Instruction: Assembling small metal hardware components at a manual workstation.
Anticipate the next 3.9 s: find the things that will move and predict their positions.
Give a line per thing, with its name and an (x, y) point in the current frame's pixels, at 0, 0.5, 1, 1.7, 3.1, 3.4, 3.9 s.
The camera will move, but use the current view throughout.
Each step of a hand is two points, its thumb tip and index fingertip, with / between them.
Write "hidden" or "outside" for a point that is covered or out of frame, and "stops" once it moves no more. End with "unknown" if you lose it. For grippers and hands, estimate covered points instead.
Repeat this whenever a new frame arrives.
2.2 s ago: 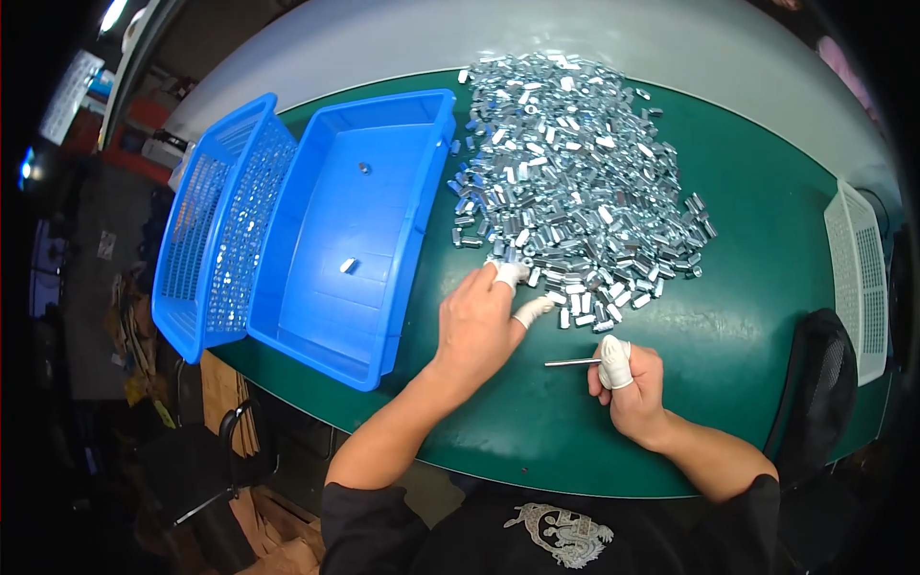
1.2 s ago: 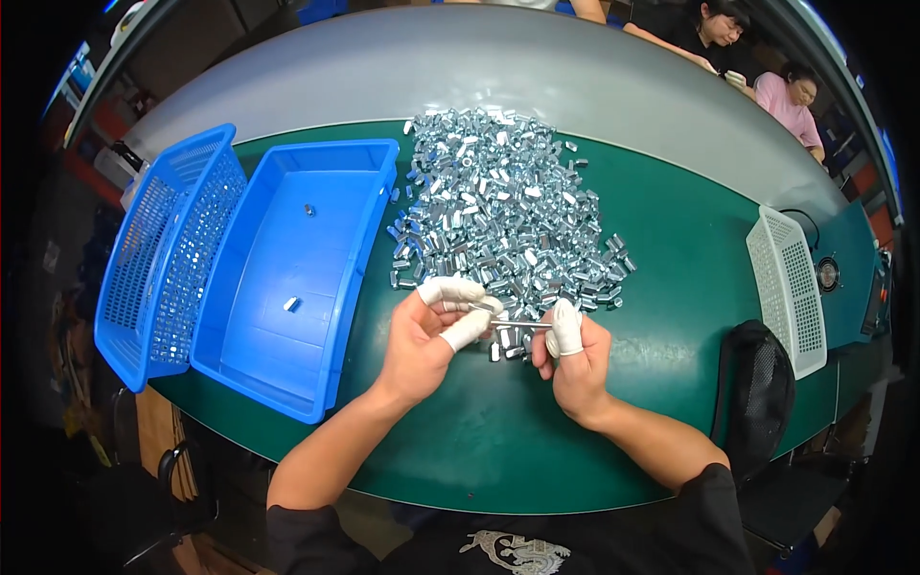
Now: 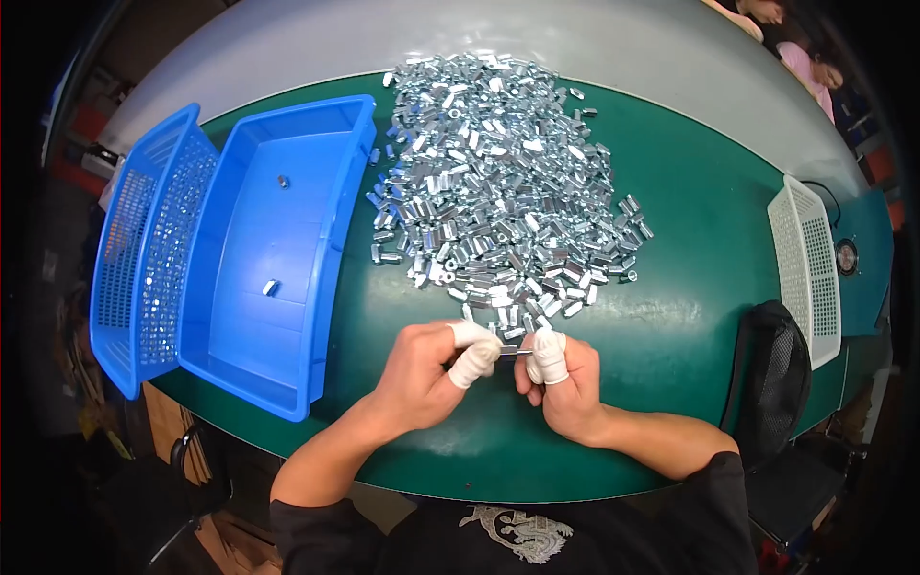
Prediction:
thin steel rod: (510, 352) (519, 326) (497, 365) (498, 355) (512, 348) (501, 357) (492, 356)
silver hex coupling nut: (496, 352) (384, 309) (276, 261) stops
left hand: (496, 351)/(493, 346) (394, 280)/(386, 271) (477, 309)/(453, 284) (470, 327)/(441, 308) (485, 357)/(496, 340) (501, 369)/(505, 348) (501, 358)/(498, 358)
right hand: (543, 338)/(520, 363) (561, 310)/(537, 359) (534, 349)/(529, 388) (535, 340)/(535, 378) (543, 326)/(538, 372) (532, 338)/(530, 378) (527, 339)/(518, 380)

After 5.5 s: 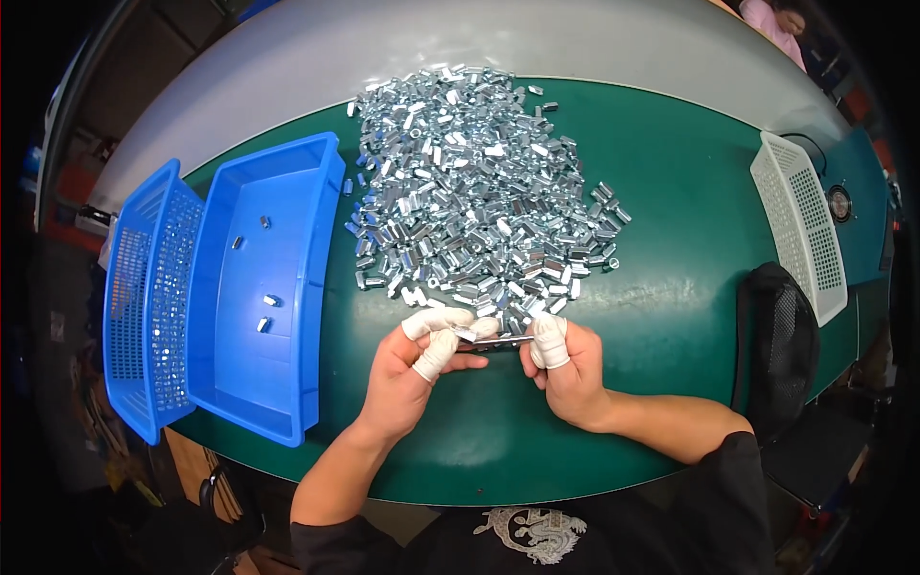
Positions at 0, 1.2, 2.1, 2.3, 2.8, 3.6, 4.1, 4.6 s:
thin steel rod: (505, 339) (489, 359) (492, 355) (487, 356) (493, 359) (496, 355) (498, 354) (483, 362)
silver hex coupling nut: (466, 333) (492, 361) (392, 302) (345, 303) (234, 302) stops
silver hex coupling nut: hidden hidden hidden hidden hidden (469, 360) (473, 358) (489, 365)
left hand: (446, 332)/(469, 313) (492, 372)/(497, 350) (382, 312)/(371, 308) (293, 293)/(255, 274) (453, 328)/(438, 298) (475, 372)/(473, 349) (482, 370)/(478, 351) (498, 374)/(491, 352)
right hand: (544, 324)/(528, 351) (521, 342)/(522, 380) (529, 340)/(516, 367) (525, 343)/(515, 370) (529, 346)/(517, 369) (521, 339)/(526, 380) (531, 338)/(525, 376) (518, 346)/(520, 385)

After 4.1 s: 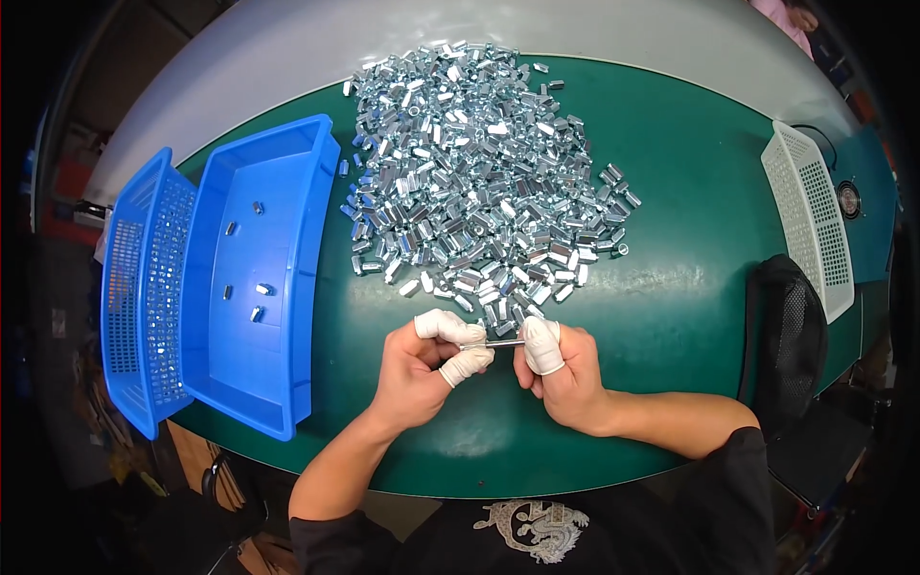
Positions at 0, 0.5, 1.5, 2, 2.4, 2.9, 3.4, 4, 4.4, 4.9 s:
thin steel rod: (499, 344) (484, 352) (500, 343) (494, 341) (491, 346) (495, 327) (491, 345) (483, 351) (494, 362) (507, 336)
silver hex coupling nut: (473, 345) (490, 352) (251, 230) (239, 189) stops
silver hex coupling nut: hidden hidden hidden (421, 300) (432, 312) (447, 328) (449, 350) (489, 354) (508, 358) (296, 287)
left hand: (483, 359)/(478, 340) (500, 364)/(492, 341) (369, 301)/(339, 273) (443, 312)/(412, 300) (432, 321)/(404, 328) (447, 345)/(445, 316) (455, 358)/(459, 336) (482, 360)/(481, 341) (495, 370)/(488, 352) (324, 311)/(299, 288)
right hand: (534, 327)/(527, 366) (520, 335)/(522, 376) (535, 322)/(530, 364) (530, 325)/(521, 355) (532, 325)/(530, 374) (539, 310)/(531, 361) (530, 319)/(527, 367) (522, 331)/(524, 374) (529, 336)/(521, 374) (550, 321)/(523, 346)

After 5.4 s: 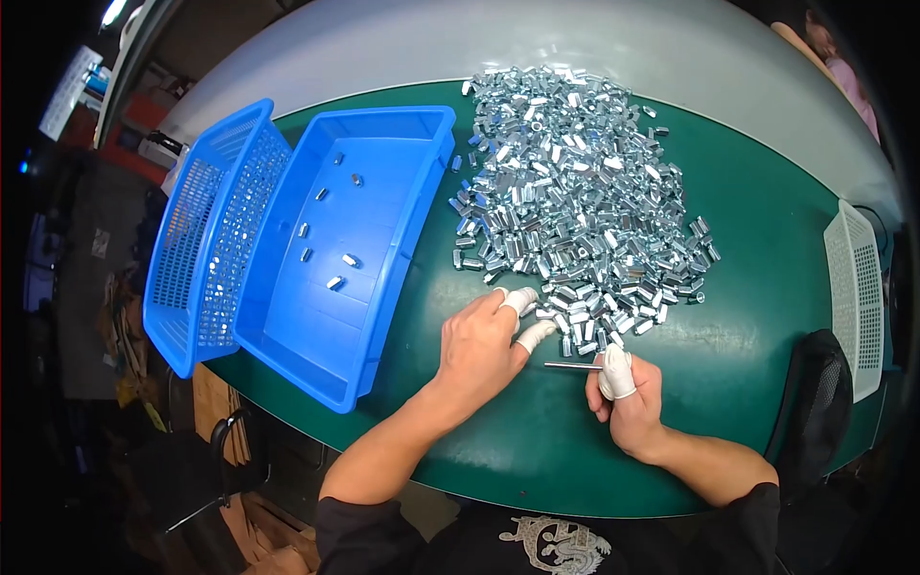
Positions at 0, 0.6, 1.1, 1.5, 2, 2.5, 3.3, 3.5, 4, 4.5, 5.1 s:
thin steel rod: (575, 365) (583, 345) (585, 353) (565, 368) (574, 368) (585, 352) (580, 349) (582, 340) (573, 364) (563, 368) (576, 373)
silver hex coupling nut: hidden (517, 331) (532, 353) (547, 372) (576, 368) (330, 227) (324, 191) stops
silver hex coupling nut: hidden hidden hidden hidden hidden (508, 314) (527, 323) (535, 343) (533, 368) (557, 371) (581, 373)
left hand: (543, 325)/(528, 296) (539, 340)/(539, 315) (546, 357)/(554, 344) (563, 381)/(566, 361) (573, 379)/(578, 359) (400, 273)/(366, 247) (537, 336)/(529, 313) (543, 357)/(540, 336) (553, 381)/(549, 361) (576, 381)/(574, 356) (576, 382)/(578, 364)
right hand: (612, 357)/(590, 375) (625, 339)/(607, 383) (624, 342)/(605, 379) (605, 350)/(591, 396) (609, 348)/(599, 399) (623, 338)/(599, 359) (622, 335)/(604, 385) (624, 332)/(604, 378) (605, 347)/(591, 395) (600, 352)/(586, 395) (611, 349)/(597, 389)

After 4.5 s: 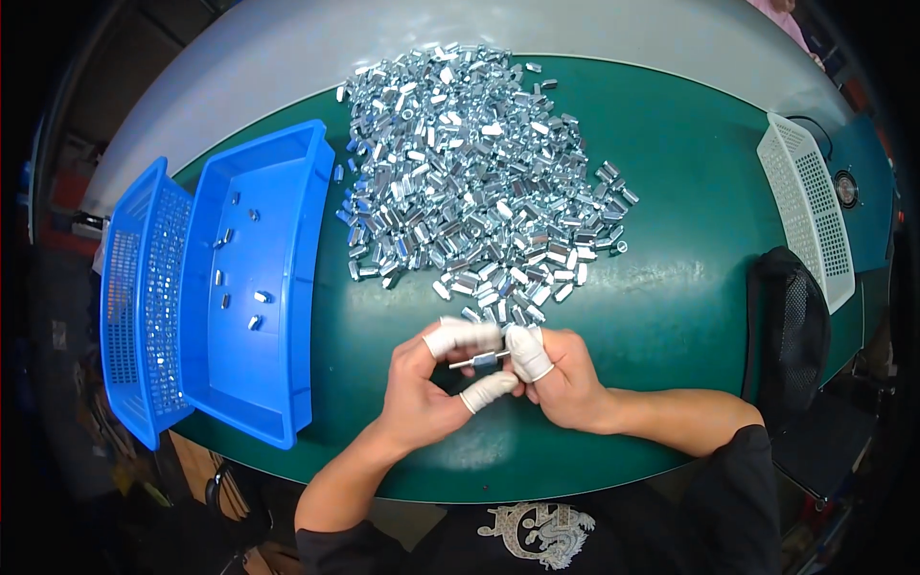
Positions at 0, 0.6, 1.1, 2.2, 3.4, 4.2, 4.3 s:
thin steel rod: (482, 359) (500, 360) (511, 339) (502, 328) (494, 353) (504, 338) (505, 339)
silver hex coupling nut: (484, 361) (512, 357) (194, 267) (210, 288) stops
silver hex coupling nut: hidden hidden hidden (463, 338) (511, 349) (218, 258) (218, 258)
left hand: (500, 370)/(490, 345) (501, 370)/(497, 352) (301, 350)/(205, 335) (464, 347)/(463, 325) (494, 365)/(492, 342) (471, 326)/(458, 300) (472, 327)/(462, 303)
right hand: (515, 335)/(516, 380) (529, 329)/(528, 371) (548, 313)/(526, 340) (545, 306)/(540, 358) (526, 333)/(518, 365) (540, 320)/(526, 347) (540, 321)/(526, 347)

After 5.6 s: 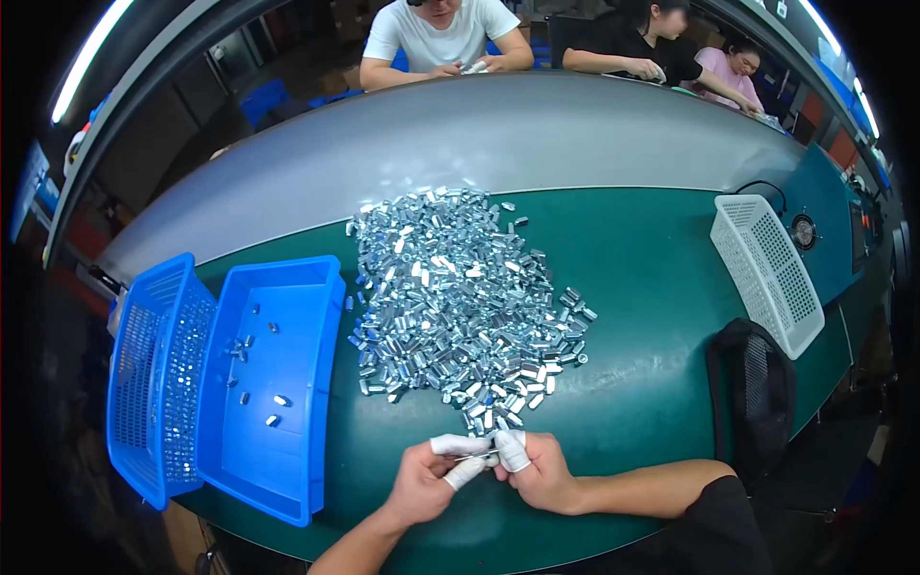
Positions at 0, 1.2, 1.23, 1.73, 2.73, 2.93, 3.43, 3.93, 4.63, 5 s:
thin steel rod: (476, 456) (483, 440) (479, 444) (476, 449) (489, 431) (495, 428) (492, 431) (488, 440) (490, 453) (485, 466)
silver hex coupling nut: (487, 457) hidden hidden (278, 310) stops
silver hex coupling nut: hidden hidden hidden hidden (444, 430) (434, 417) (450, 438) (465, 445) (475, 460) (485, 467)
left hand: (479, 466)/(483, 446) (364, 428)/(360, 413) (341, 425)/(321, 407) (468, 448)/(458, 419) (445, 441)/(441, 412) (436, 433)/(437, 408) (459, 449)/(455, 427) (463, 455)/(462, 433) (484, 471)/(483, 449) (493, 473)/(493, 453)
right hand: (503, 439)/(503, 470) (517, 423)/(516, 463) (512, 428)/(514, 466) (510, 431)/(512, 469) (523, 415)/(511, 442) (528, 413)/(514, 439) (526, 414)/(512, 443) (512, 421)/(516, 459) (507, 431)/(511, 462) (499, 447)/(504, 476)

